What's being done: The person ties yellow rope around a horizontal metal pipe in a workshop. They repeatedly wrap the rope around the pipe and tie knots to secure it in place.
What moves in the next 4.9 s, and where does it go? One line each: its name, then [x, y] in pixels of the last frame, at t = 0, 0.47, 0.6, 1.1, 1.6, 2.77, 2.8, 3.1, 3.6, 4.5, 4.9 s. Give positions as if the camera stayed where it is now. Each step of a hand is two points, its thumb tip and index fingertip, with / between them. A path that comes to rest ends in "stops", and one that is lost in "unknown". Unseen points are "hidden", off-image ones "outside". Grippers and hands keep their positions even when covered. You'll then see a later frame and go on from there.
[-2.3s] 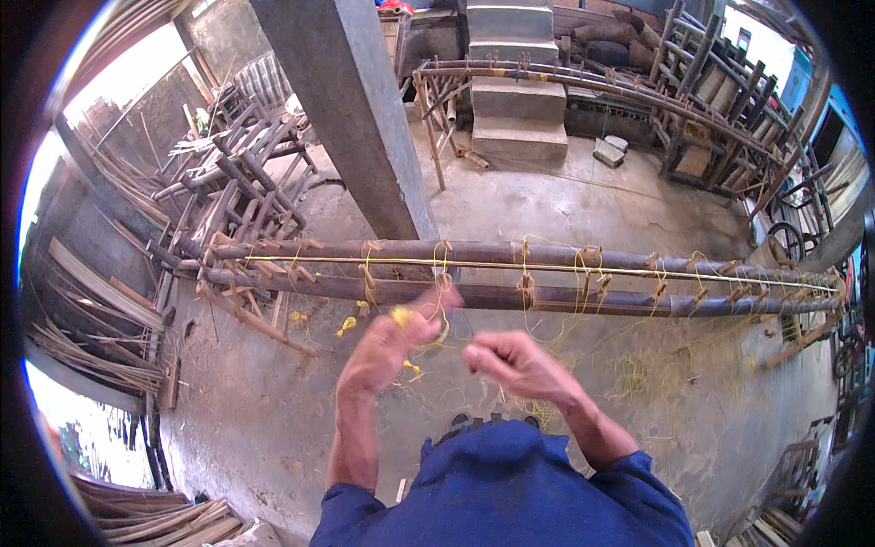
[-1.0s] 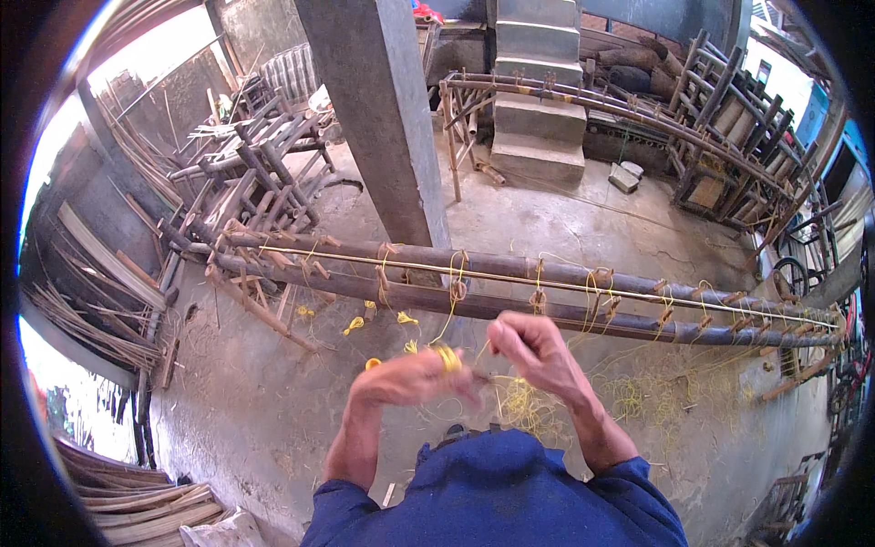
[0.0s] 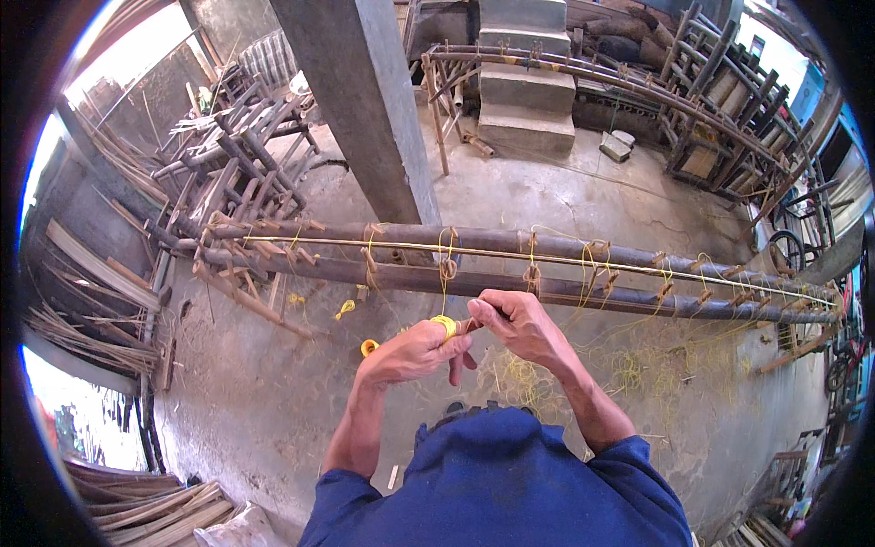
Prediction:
yellow rope bundle: [443, 327] [437, 321] [439, 322] [460, 340] [490, 325] [472, 328] [472, 329] [481, 335] [477, 343] [459, 328] [455, 336]
left hand: [470, 338]/[478, 342] [466, 330]/[473, 350] [463, 333]/[472, 355] [473, 351]/[479, 383] [509, 339]/[511, 289] [473, 342]/[475, 343] [472, 341]/[474, 342] [476, 345]/[476, 346] [485, 354]/[473, 357] [450, 341]/[445, 344] [447, 348]/[441, 352]
right hand: [476, 307]/[477, 315] [478, 332]/[471, 322] [476, 333]/[467, 319] [475, 336]/[471, 332] [504, 320]/[511, 323] [491, 337]/[486, 307] [496, 335]/[485, 308] [495, 322]/[482, 311] [471, 327]/[490, 339] [466, 273]/[475, 274] [464, 264]/[466, 261]

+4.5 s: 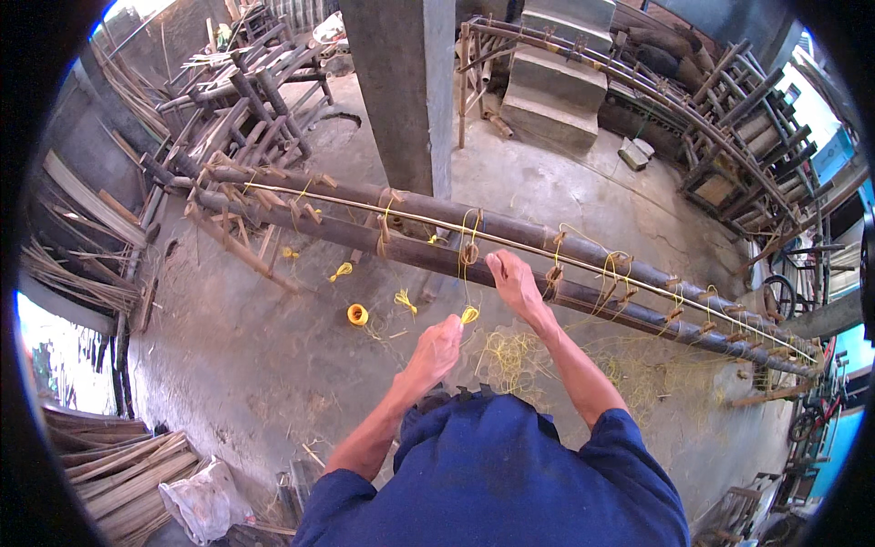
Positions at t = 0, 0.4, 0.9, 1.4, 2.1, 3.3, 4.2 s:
yellow rope bundle: [469, 316] [461, 323] [436, 287] [483, 306] [487, 325] [449, 303] [464, 308]
left hand: [460, 329]/[454, 332] [455, 336]/[448, 339] [435, 297]/[442, 298] [472, 315]/[469, 326] [478, 338]/[474, 352] [441, 313]/[446, 329] [442, 375]/[441, 370]
right hand: [488, 260]/[495, 262] [483, 249]/[485, 246] [461, 257]/[462, 253] [496, 263]/[496, 276] [489, 333]/[484, 344] [463, 347]/[464, 360] [440, 248]/[456, 245]

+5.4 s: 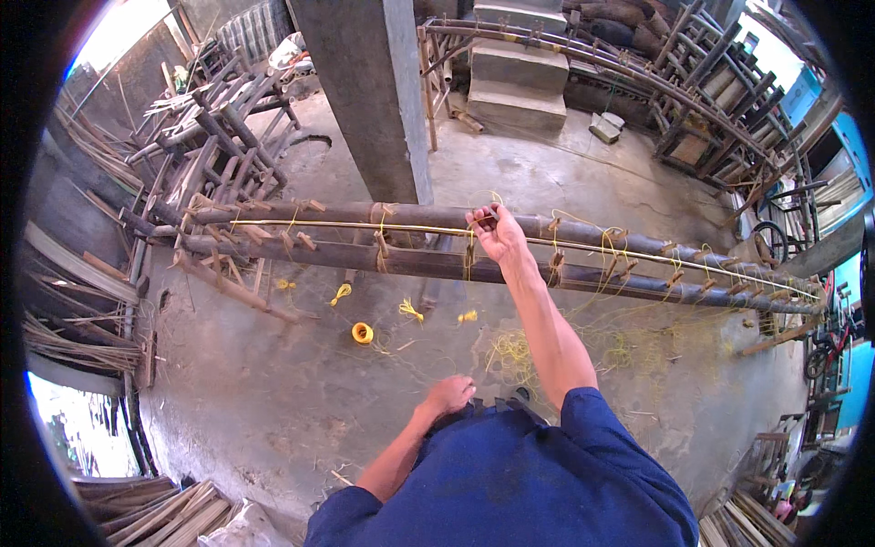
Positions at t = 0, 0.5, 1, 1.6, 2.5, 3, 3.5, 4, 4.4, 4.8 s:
yellow rope bundle: [495, 205] [508, 240] [570, 325] [572, 302] [548, 306] [534, 273] [532, 276] [520, 268] [531, 283] [504, 276]
left hand: [473, 389]/[472, 386] [474, 407]/[473, 405] [584, 333]/[580, 303] [619, 326]/[619, 322] [554, 334]/[575, 332] [553, 286]/[566, 282] [560, 268]/[595, 286] [549, 283]/[555, 275] [551, 291]/[558, 289] [517, 232]/[531, 220]
right hand: [495, 206]/[491, 208] [517, 249]/[517, 251] [601, 356]/[594, 368] [631, 336]/[618, 353] [586, 286]/[577, 306] [582, 297]/[577, 325] [575, 277]/[567, 298] [569, 290]/[566, 319] [571, 289]/[561, 310] [565, 309]/[558, 328]

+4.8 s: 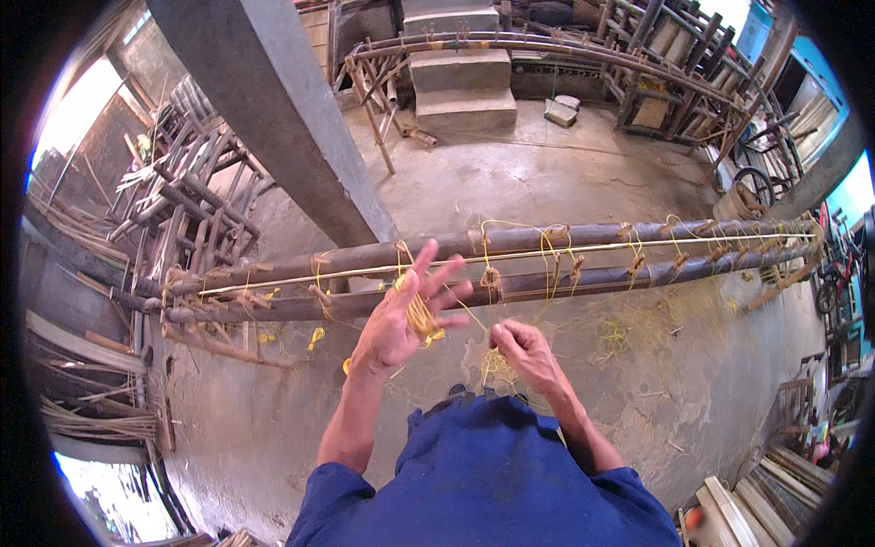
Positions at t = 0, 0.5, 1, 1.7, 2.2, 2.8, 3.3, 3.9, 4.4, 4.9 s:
yellow rope bundle: [417, 312] [447, 331] [450, 325] [447, 328] [457, 328] [460, 332] [479, 311] [487, 332] [468, 347] [468, 355]
left hand: [410, 271]/[437, 248] [470, 333]/[489, 337] [472, 331]/[488, 344] [458, 335]/[470, 368] [465, 334]/[489, 358] [468, 343]/[491, 361] [476, 292]/[473, 263] [481, 345]/[482, 341] [471, 354]/[462, 355] [461, 364]/[460, 366]
right hand: [496, 331]/[495, 350] [521, 276]/[519, 282] [481, 324]/[474, 309] [472, 337]/[466, 317] [476, 347]/[460, 307] [474, 342]/[461, 323] [496, 311]/[494, 299] [485, 333]/[488, 295] [463, 328]/[474, 332] [414, 282]/[416, 278]

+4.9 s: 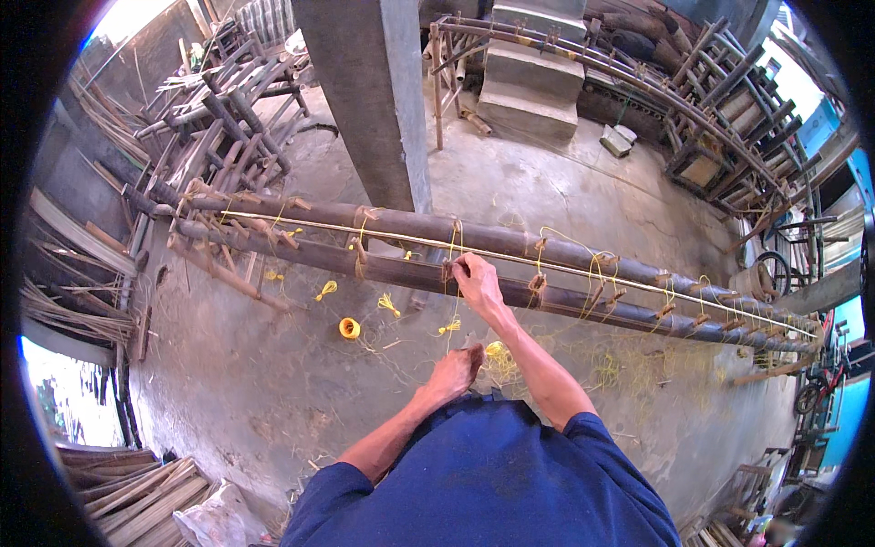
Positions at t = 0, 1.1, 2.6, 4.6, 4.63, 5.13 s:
yellow rope bundle: [489, 351] [499, 288] [497, 334] [489, 326] stops
yellow rope bundle: [502, 366] [502, 366] [502, 366] [502, 366] [502, 366] [512, 342]
left hand: [480, 358]/[477, 360] [487, 298]/[492, 315] [484, 334]/[480, 349] [443, 363]/[443, 358] [444, 364]/[445, 360] [501, 372]/[502, 369]
right hand: [458, 264]/[460, 261] [516, 319]/[512, 333] [503, 323]/[502, 342] [543, 308]/[548, 305] [538, 310]/[543, 307] [539, 339]/[535, 346]

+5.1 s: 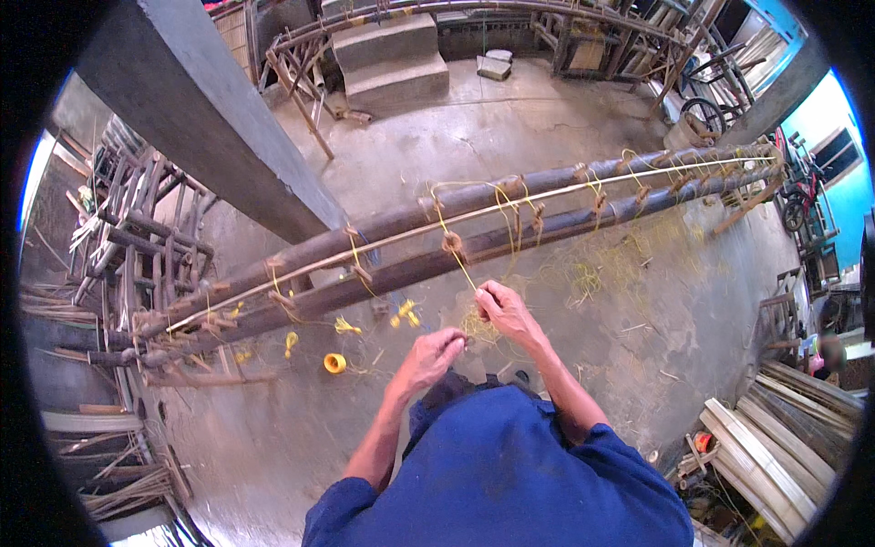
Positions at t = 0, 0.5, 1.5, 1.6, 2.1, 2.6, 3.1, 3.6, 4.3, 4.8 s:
yellow rope bundle: [474, 301] [639, 381] [469, 310] [511, 355] [496, 308] [488, 292] [542, 324] [485, 301] [513, 299] [444, 319]
left hand: [460, 343]/[461, 338] [637, 408]/[635, 384] [463, 282]/[482, 238] [523, 354]/[540, 335] [544, 319]/[557, 284] [527, 289]/[531, 266] [562, 311]/[560, 315] [537, 277]/[561, 267] [546, 288]/[537, 270] [454, 283]/[470, 256]
right hand: [482, 293]/[483, 300] [684, 317]/[672, 326] [537, 339]/[543, 358] [551, 314]/[557, 342] [554, 282]/[560, 301] [567, 298]/[574, 317] [563, 265]/[573, 286] [560, 294]/[569, 310] [563, 267]/[573, 285] [571, 288]/[566, 286]

